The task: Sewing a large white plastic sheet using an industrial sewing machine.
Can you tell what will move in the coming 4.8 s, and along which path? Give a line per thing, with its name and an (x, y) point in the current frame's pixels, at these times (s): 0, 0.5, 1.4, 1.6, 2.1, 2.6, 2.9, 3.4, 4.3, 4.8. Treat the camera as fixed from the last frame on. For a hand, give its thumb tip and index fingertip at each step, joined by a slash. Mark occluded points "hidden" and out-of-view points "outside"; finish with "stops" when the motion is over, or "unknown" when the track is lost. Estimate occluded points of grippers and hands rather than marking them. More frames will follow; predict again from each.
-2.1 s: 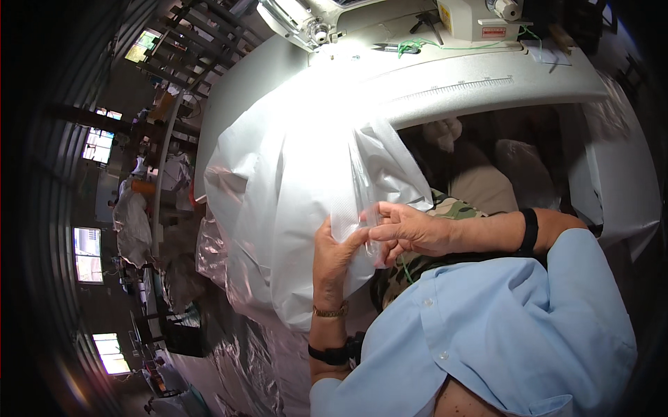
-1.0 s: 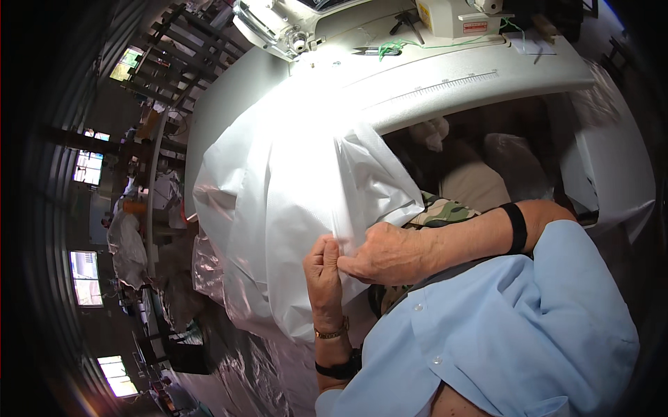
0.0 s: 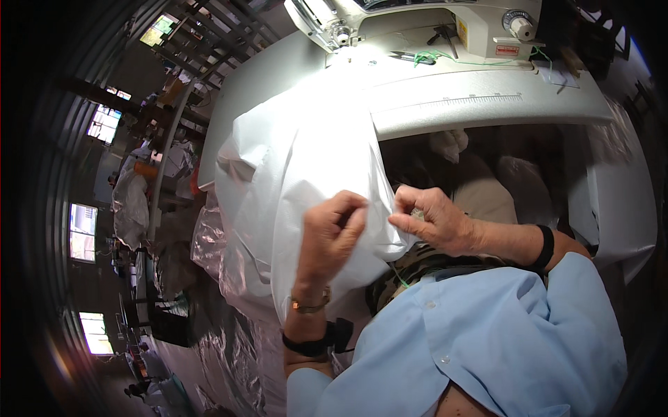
large white plastic sheet: (303, 188) (301, 192) (285, 169) (272, 178) (274, 195) (274, 192) (273, 191) (278, 188) (287, 167) (276, 148)
left hand: (361, 212)/(363, 213) (370, 219)/(370, 228) (343, 238)/(344, 236) (354, 236)/(351, 229) (349, 228)/(344, 207) (350, 214)/(346, 206) (341, 224)/(338, 206) (355, 220)/(351, 205) (368, 172)/(359, 178) (362, 107)/(357, 110)
right hand: (390, 220)/(404, 218) (378, 254)/(381, 248) (351, 237)/(353, 226) (359, 181)/(360, 172) (358, 179)/(352, 172) (362, 176)/(356, 164) (358, 151)/(357, 140) (358, 119)/(359, 104) (359, 109)/(359, 82) (364, 100)/(358, 86)

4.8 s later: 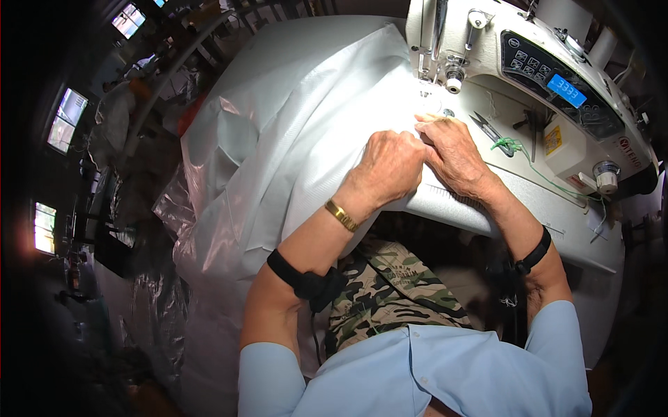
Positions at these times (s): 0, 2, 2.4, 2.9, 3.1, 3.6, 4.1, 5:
large white plastic sheet: (292, 156) (301, 194) (302, 220) (320, 225) (318, 222) (311, 225) (309, 216) (321, 253)
left hand: (414, 158)/(407, 158) (226, 260)/(221, 260) (307, 280)/(293, 264) (372, 300)/(352, 272) (353, 298)/(345, 278) (267, 288)/(267, 283) (269, 278)/(261, 277) (290, 321)/(293, 319)
right hand: (420, 150)/(421, 130) (420, 263)/(423, 257) (373, 321)/(359, 314) (477, 299)/(476, 294) (413, 316)/(418, 305) (404, 227)/(411, 195) (372, 246)/(371, 238) (385, 345)/(382, 345)

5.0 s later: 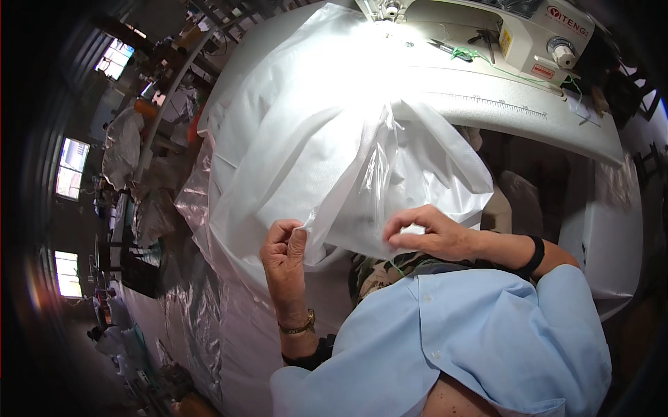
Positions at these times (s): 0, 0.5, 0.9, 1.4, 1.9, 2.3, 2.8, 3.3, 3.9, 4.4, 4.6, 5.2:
large white plastic sheet: (318, 151) (325, 178) (339, 164) (334, 160) (331, 163) (320, 168) (312, 165) (317, 155) (290, 124) (287, 169) (286, 179) (284, 187)
left hand: (299, 228)/(302, 229) (372, 261)/(376, 258) (374, 261)/(379, 255) (371, 239)/(373, 241) (337, 230)/(330, 234) (383, 239)/(381, 239) (378, 244)/(382, 241) (325, 235)/(326, 234) (327, 248)/(334, 243) (357, 242)/(354, 238) (355, 240)/(355, 229) (353, 223)/(347, 218)
right hand: (395, 240)/(394, 246) (392, 292)/(391, 284) (385, 305)/(386, 295) (427, 239)/(426, 225) (479, 199)/(481, 196) (421, 248)/(431, 241) (385, 281)/(393, 269) (395, 211)/(403, 177) (299, 225)/(294, 214) (366, 185)/(368, 176) (365, 183)/(368, 176) (371, 188)/(373, 176)

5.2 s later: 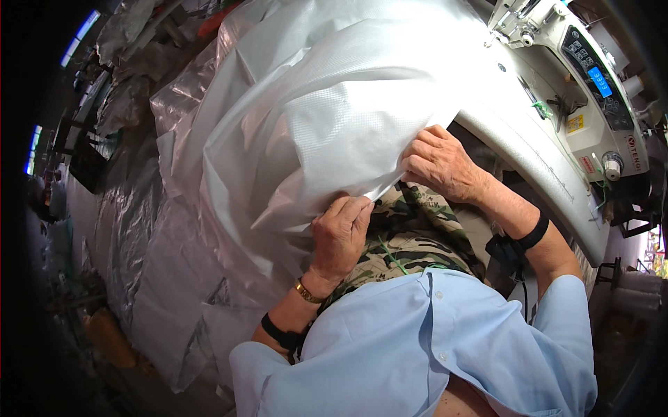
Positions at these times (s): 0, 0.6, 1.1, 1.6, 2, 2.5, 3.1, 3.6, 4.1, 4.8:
large white plastic sheet: (308, 130) (329, 121) (368, 88) (384, 56) (387, 41) (371, 43) (330, 81) (358, 79) (392, 88) (389, 101)
left hand: (371, 208)/(368, 199) (368, 210)/(372, 195) (399, 227)/(392, 232) (407, 183)/(400, 183) (446, 128)/(440, 126) (464, 86)/(456, 82) (319, 214)/(321, 208) (263, 215)/(275, 213) (270, 220)/(284, 217) (250, 224)/(262, 221)
right hand: (404, 179)/(415, 169) (442, 127)/(454, 111) (452, 87)/(470, 70) (450, 87)/(465, 67) (451, 94)/(466, 62) (466, 80)/(468, 56) (474, 157)/(473, 138) (450, 134)/(412, 119) (503, 193)/(504, 192) (411, 230)/(400, 210)

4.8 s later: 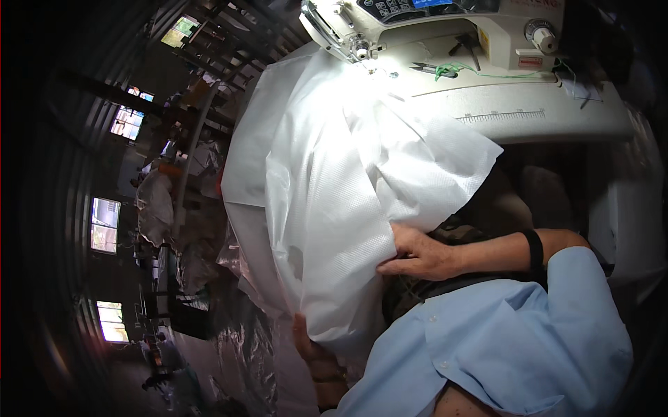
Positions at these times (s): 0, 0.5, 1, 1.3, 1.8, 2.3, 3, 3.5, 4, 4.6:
large white plastic sheet: (329, 193) (330, 186) (327, 189) (321, 187) (333, 211) (336, 212) (336, 206) (302, 215) (299, 227) (340, 229)
left hand: (304, 311)/(311, 306) (368, 277)/(369, 273) (308, 256)/(310, 247) (328, 254)/(325, 252) (365, 294)/(363, 289) (371, 285)/(366, 280) (398, 280)/(387, 261) (392, 259)/(387, 256) (408, 266)/(405, 261) (397, 277)/(401, 271)
right hand: (379, 271)/(374, 260) (378, 325)/(383, 305) (372, 143)/(375, 137) (380, 199)/(377, 203) (412, 301)/(425, 288) (398, 312)/(396, 293) (422, 287)/(431, 271) (419, 291)/(415, 276) (428, 287)/(431, 268) (419, 297)/(430, 291)

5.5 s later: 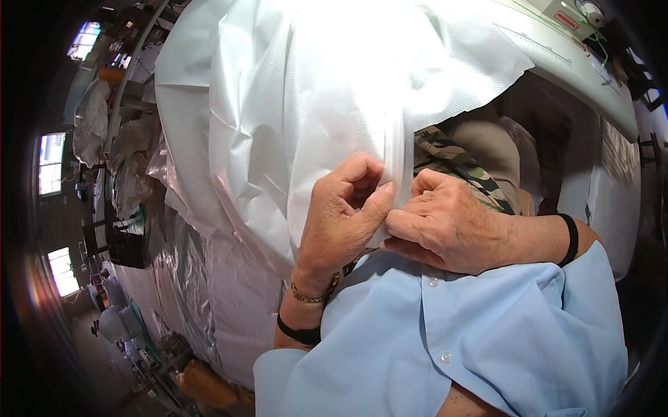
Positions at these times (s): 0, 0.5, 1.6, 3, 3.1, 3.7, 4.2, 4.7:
large white plastic sheet: (308, 115) (301, 113) (317, 75) (271, 92) (271, 90) (290, 22) (275, 49) (271, 101)
left hand: (391, 188)/(391, 185) (386, 177)/(390, 180) (395, 175)/(381, 129) (380, 118)/(379, 91) (383, 119)/(381, 89) (300, 46)/(293, 50) (359, 115)/(355, 116) (362, 124)/(362, 127)
right hand: (390, 248)/(413, 237) (392, 246)/(404, 242) (483, 95)/(484, 90) (408, 98)/(391, 84) (404, 105)/(381, 92) (342, 87)/(370, 31) (346, 156)/(343, 149) (376, 102)/(362, 95)

